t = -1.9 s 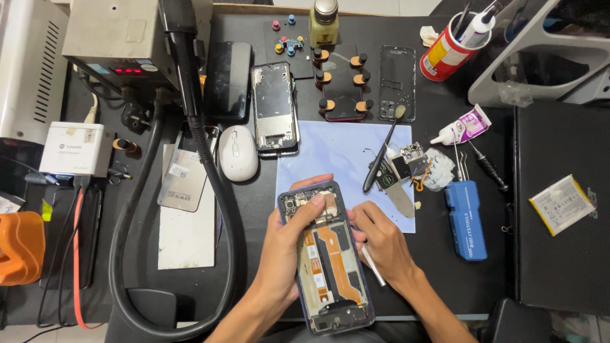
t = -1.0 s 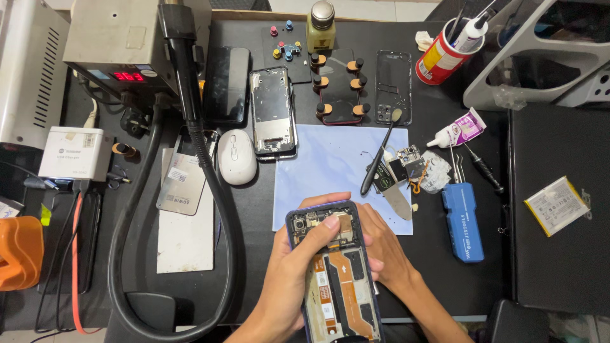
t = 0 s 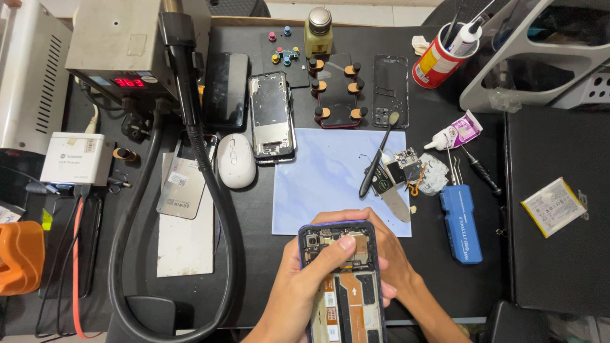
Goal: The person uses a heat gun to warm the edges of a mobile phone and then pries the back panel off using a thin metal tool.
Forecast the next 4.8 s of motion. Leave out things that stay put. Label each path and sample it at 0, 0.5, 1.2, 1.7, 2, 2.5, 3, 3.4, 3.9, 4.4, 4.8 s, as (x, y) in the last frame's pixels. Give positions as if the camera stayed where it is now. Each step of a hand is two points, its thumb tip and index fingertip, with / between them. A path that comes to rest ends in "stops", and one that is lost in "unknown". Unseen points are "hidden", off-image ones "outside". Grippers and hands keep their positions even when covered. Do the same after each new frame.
blue phone with exposed internals: (342, 301) (350, 306) (352, 310) (360, 311) (360, 313) (359, 316) (356, 314) (355, 314) (350, 314) stops
thin metal pry knife: hidden hidden (402, 257) (462, 287) (456, 290) (433, 295) (429, 300) stops
left hand: (348, 236)/(366, 214) (355, 243)/(374, 222) (369, 267)/(393, 246) (382, 273)/(398, 259) (384, 273)/(402, 261) (381, 286)/(394, 276) (378, 282)/(393, 269) (377, 283)/(396, 270) (376, 285)/(397, 273) (379, 285)/(395, 280) (377, 286)/(397, 273)
right hand: (346, 248)/(350, 244) (345, 251)/(342, 239) (368, 217)/(362, 212) (408, 266)/(410, 250) (413, 265)/(412, 244) (389, 279)/(389, 260) (389, 284)/(391, 268) (389, 285)/(387, 265) (386, 285)/(387, 267) (383, 281)/(384, 264) (385, 285)/(389, 269)

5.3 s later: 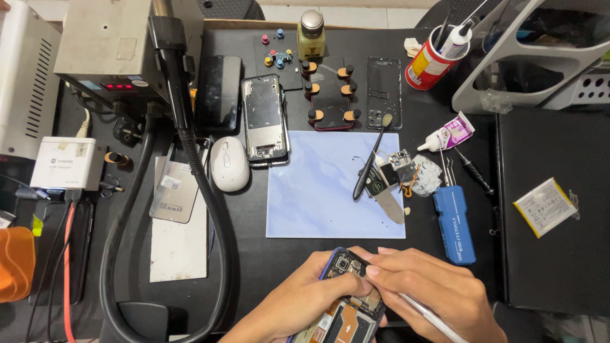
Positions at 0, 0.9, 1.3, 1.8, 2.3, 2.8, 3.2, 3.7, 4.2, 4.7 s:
blue phone with exposed internals: (337, 314) (334, 315) (344, 326) (330, 312) (331, 311) (326, 308) (326, 311) (325, 312) (338, 332) (326, 315)
thin metal pry knife: (415, 304) (420, 302) (422, 293) (413, 304) (405, 309) (403, 303) (404, 305) (404, 305) (401, 301) (410, 310)
left hand: (366, 283)/(383, 276) (363, 289)/(380, 284) (381, 321)/(392, 319) (367, 287)/(384, 280) (362, 287)/(381, 278) (357, 282)/(369, 283) (357, 285)/(372, 285) (361, 287)/(375, 291) (378, 329)/(384, 325) (363, 299)/(378, 296)
right hand: (372, 285)/(373, 269) (371, 284)/(368, 267) (376, 279)/(373, 264) (382, 292)/(384, 281) (373, 295)/(371, 280) (366, 285)/(367, 267) (363, 284)/(364, 265) (369, 289)/(370, 270) (368, 290)/(364, 274) (382, 294)/(398, 286)

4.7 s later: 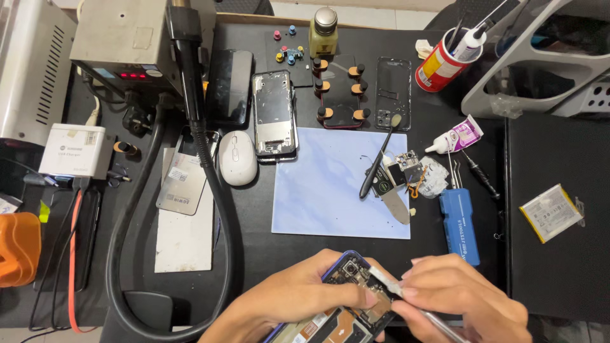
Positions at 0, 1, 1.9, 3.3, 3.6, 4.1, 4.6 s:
blue phone with exposed internals: (335, 314) (336, 319) (323, 266) (332, 229) (325, 218) (331, 218) (330, 223)
thin metal pry knife: (424, 313) (435, 308) (451, 262) (428, 210) (435, 211) stops
left hand: (374, 300)/(388, 297) (368, 307)/(372, 313) (332, 210)/(354, 212) (309, 191)/(337, 173) (314, 188)/(324, 158) (325, 195)/(337, 167) (317, 189)/(339, 167)
right hand: (394, 296)/(411, 288) (379, 291)/(392, 284) (406, 232)/(402, 224) (416, 232)/(428, 244) (375, 237)/(361, 218) (354, 203)/(359, 217) (362, 219)/(351, 216)

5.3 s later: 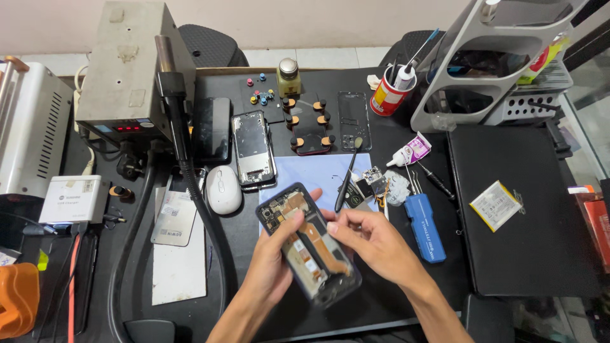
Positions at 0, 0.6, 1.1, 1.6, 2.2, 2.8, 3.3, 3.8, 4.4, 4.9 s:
blue phone with exposed internals: (308, 245) (296, 271) (290, 257) (296, 255) (288, 226) (295, 190) (279, 215) (278, 215) (276, 217) (273, 220)
left hand: (300, 213)/(317, 193) (290, 232)/(317, 217) (289, 223)/(303, 207) (307, 229)/(310, 223) (295, 219)/(292, 199) (268, 210)/(255, 166) (274, 200)/(252, 177) (270, 201)/(248, 187) (269, 202)/(241, 192) (267, 203)/(236, 199)
right hand: (335, 226)/(338, 244) (328, 282)/(325, 282) (333, 264)/(329, 255) (329, 255)/(330, 246) (334, 218)/(341, 231) (324, 229)/(327, 221) (299, 261)/(301, 234) (309, 248)/(305, 228) (312, 244)/(304, 219) (311, 237)/(303, 214)

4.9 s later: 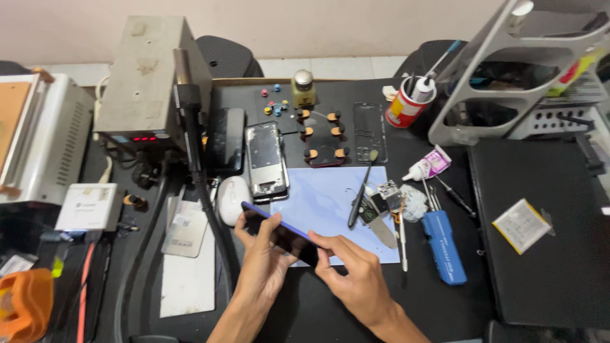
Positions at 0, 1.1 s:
blue phone with exposed internals: (282, 235) (271, 222)
left hand: (277, 218)/(246, 211) (281, 218)/(235, 187)
right hand: (320, 254)/(312, 231) (315, 259)/(314, 249)

